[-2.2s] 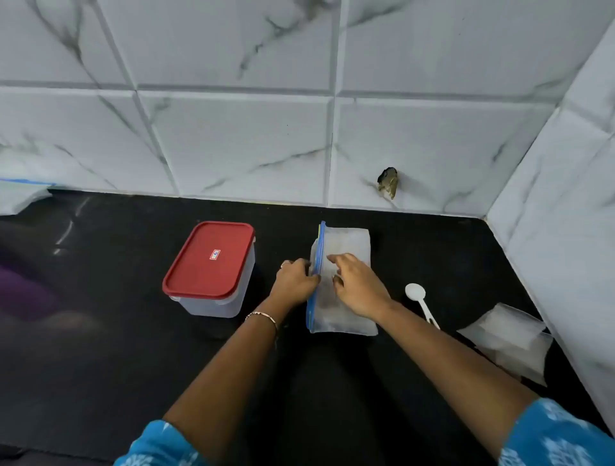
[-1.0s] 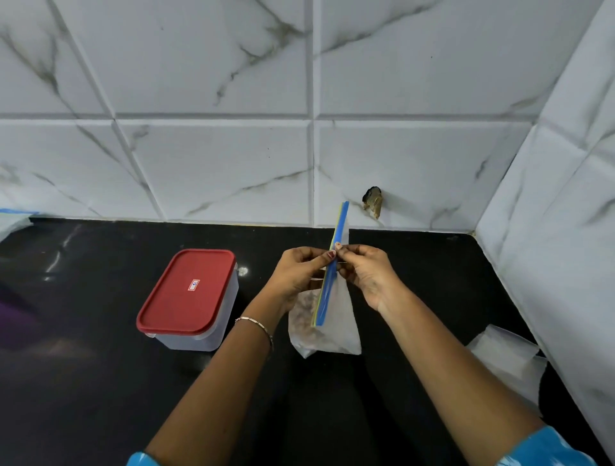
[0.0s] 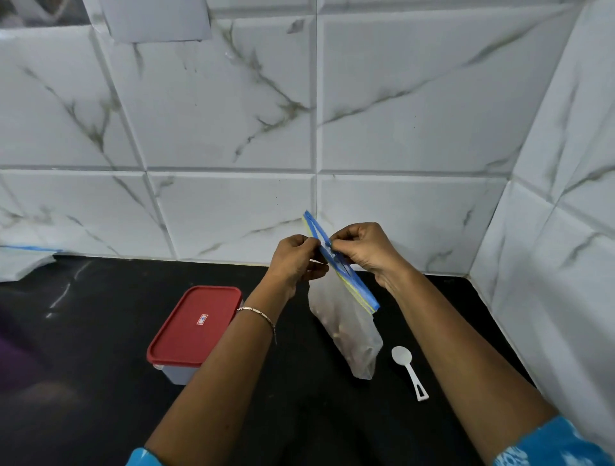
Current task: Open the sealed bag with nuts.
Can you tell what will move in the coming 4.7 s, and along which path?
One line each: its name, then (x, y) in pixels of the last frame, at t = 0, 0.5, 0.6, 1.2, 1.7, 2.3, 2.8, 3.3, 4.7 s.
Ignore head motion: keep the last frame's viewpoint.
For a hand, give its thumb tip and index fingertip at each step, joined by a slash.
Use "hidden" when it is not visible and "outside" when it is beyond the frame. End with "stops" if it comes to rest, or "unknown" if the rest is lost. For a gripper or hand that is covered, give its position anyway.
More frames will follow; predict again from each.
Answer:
large clear zip bag of nuts with blue seal: (346, 307) (343, 306) (343, 306) (335, 303) (333, 314) (333, 310) (328, 334) (330, 332) (327, 300)
left hand: (316, 243)/(321, 249) (293, 257)/(298, 265) (291, 260)/(291, 271) (302, 232)/(306, 233) (296, 265)/(286, 266) (282, 267)/(291, 263) (273, 286)/(283, 283) (310, 303)/(299, 281) (276, 264)/(284, 263)
right hand: (333, 247)/(329, 245) (371, 237)/(362, 236) (373, 232)/(360, 234) (346, 228)/(337, 231) (376, 271)/(378, 262) (390, 257)/(382, 262) (381, 293)/(384, 282) (380, 308)/(384, 278) (367, 264)/(368, 263)

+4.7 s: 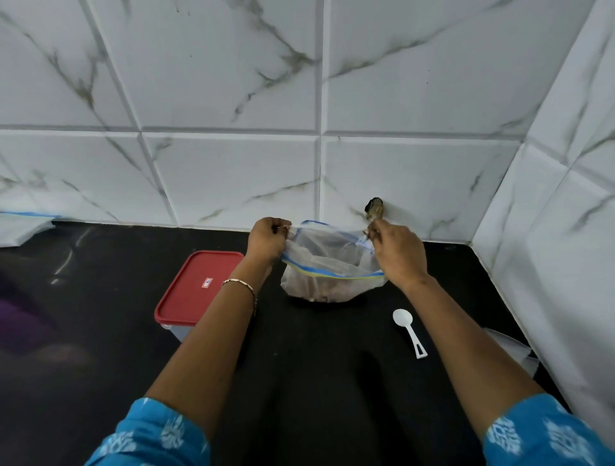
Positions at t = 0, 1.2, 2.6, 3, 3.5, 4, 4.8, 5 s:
large clear zip bag of nuts with blue seal: (332, 264) (339, 275) (331, 283) (330, 276) (335, 286) (328, 292) (328, 305) (328, 300)
left hand: (280, 228)/(288, 228) (301, 270)/(292, 278) (303, 278)/(296, 256) (285, 272)/(286, 256) (302, 276)/(296, 269) (286, 262)/(290, 259) (294, 279)/(301, 274) (300, 278)/(307, 282)
right hand: (373, 228)/(374, 228) (380, 283)/(396, 283) (358, 286)/(361, 259) (375, 262)/(369, 257) (366, 271)/(359, 269) (357, 292)/(362, 262) (359, 285)/(348, 279) (353, 288)/(352, 283)

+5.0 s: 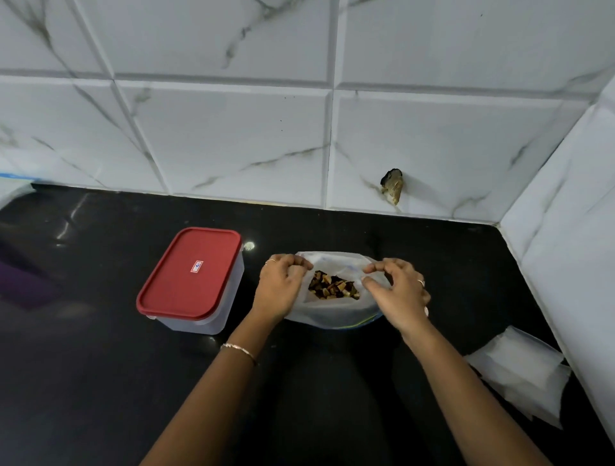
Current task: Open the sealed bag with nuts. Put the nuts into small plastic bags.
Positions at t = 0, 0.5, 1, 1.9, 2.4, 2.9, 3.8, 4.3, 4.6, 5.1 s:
large clear zip bag of nuts with blue seal: (334, 290) (337, 292) (335, 287) (338, 281) (355, 287) (338, 287) stops
small clear plastic bag: (528, 356) (528, 356) (528, 356) (528, 356) (528, 356) (519, 356) (526, 346) (456, 280) (394, 267) (364, 270)
left hand: (303, 265)/(311, 270) (299, 299)/(300, 267) (311, 294)/(308, 251) (311, 298)/(305, 258) (347, 282)/(350, 258) (486, 360)/(486, 331) (541, 380)/(518, 320) (487, 308)/(459, 243) (424, 295)/(395, 231) (347, 270)/(348, 282)
right hand: (363, 279)/(362, 273) (375, 312)/(377, 273) (358, 281)/(374, 268) (359, 291)/(376, 254) (403, 294)/(414, 269) (549, 373)/(566, 364) (560, 348)/(555, 340) (485, 290)/(482, 284) (413, 273)/(409, 268) (382, 271)/(389, 259)

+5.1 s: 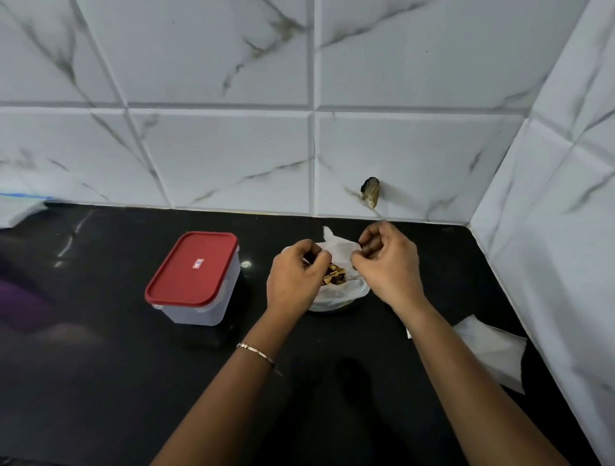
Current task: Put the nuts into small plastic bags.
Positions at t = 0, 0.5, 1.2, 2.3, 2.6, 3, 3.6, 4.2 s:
small clear plastic bag: (340, 254) (340, 262) (340, 278) (308, 303) (293, 295) (282, 294) (293, 297) (297, 297)
white plastic measuring spoon: (405, 311) (405, 311) hidden (405, 307) (386, 268) (340, 265) (341, 263) (334, 277)
left hand: (325, 252)/(327, 262) (352, 276)/(325, 246) (362, 301)/(338, 251) (330, 306)/(310, 276) (315, 294)/(293, 266) (302, 298)/(280, 270) (307, 296)/(298, 274) (312, 298)/(305, 274)
right hand: (355, 253)/(359, 241) (356, 258)/(356, 258) (348, 271)/(351, 276) (411, 311)/(418, 313) (397, 274)/(390, 267) (352, 269)/(343, 264) (349, 261)/(342, 255) (346, 279)/(337, 275)

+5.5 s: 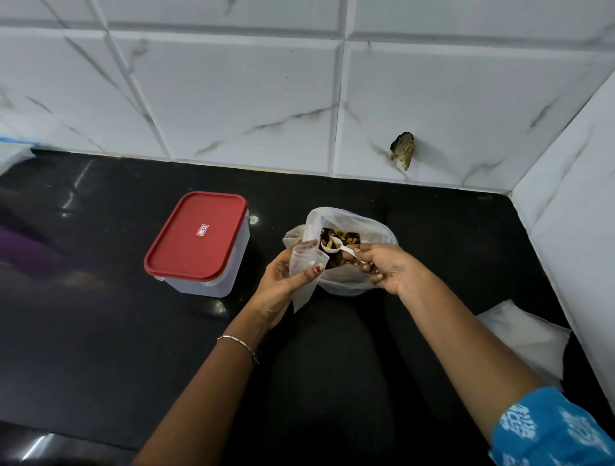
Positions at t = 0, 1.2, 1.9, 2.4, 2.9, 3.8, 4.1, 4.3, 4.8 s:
small clear plastic bag: (306, 272) (313, 253) (314, 257) (303, 270) (315, 282) (320, 288) (320, 287) (323, 284) (318, 288)
white plastic measuring spoon: (343, 249) (325, 235) (344, 234) (346, 232) (348, 243) (341, 253) (341, 255) (336, 254) (336, 250)
left hand: (321, 271)/(318, 243) (335, 251)/(323, 223) (333, 256)/(323, 228) (317, 267)/(308, 244) (326, 275)/(321, 258) (330, 278)/(331, 267) (328, 278)/(332, 266) (331, 277)/(335, 265) (324, 279)/(329, 263)
right hand: (355, 255)/(346, 251) (338, 237)/(319, 222) (366, 236)/(349, 230) (359, 249)/(349, 238) (364, 249)/(349, 234) (360, 257)/(346, 249) (358, 263)/(343, 255) (350, 257)/(337, 251) (349, 260)/(335, 253)

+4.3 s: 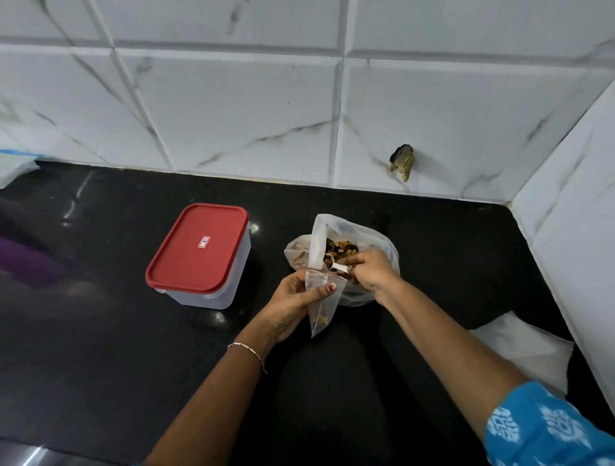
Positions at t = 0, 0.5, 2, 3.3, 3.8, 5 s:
small clear plastic bag: (324, 297) (319, 301) (327, 299) (327, 300) (315, 314) (342, 283)
white plastic measuring spoon: (336, 265) (337, 262) (347, 288) (362, 280) (385, 331) (393, 347)
left hand: (332, 290)/(336, 277) (325, 292)/(330, 275) (338, 323)/(322, 274) (342, 309)/(326, 278) (329, 309)/(312, 296) (340, 269)/(332, 262)
right hand: (351, 269)/(337, 262) (350, 272)/(336, 264) (364, 279)/(347, 276) (384, 277)/(378, 267) (407, 330)/(397, 323) (358, 267)/(359, 259)

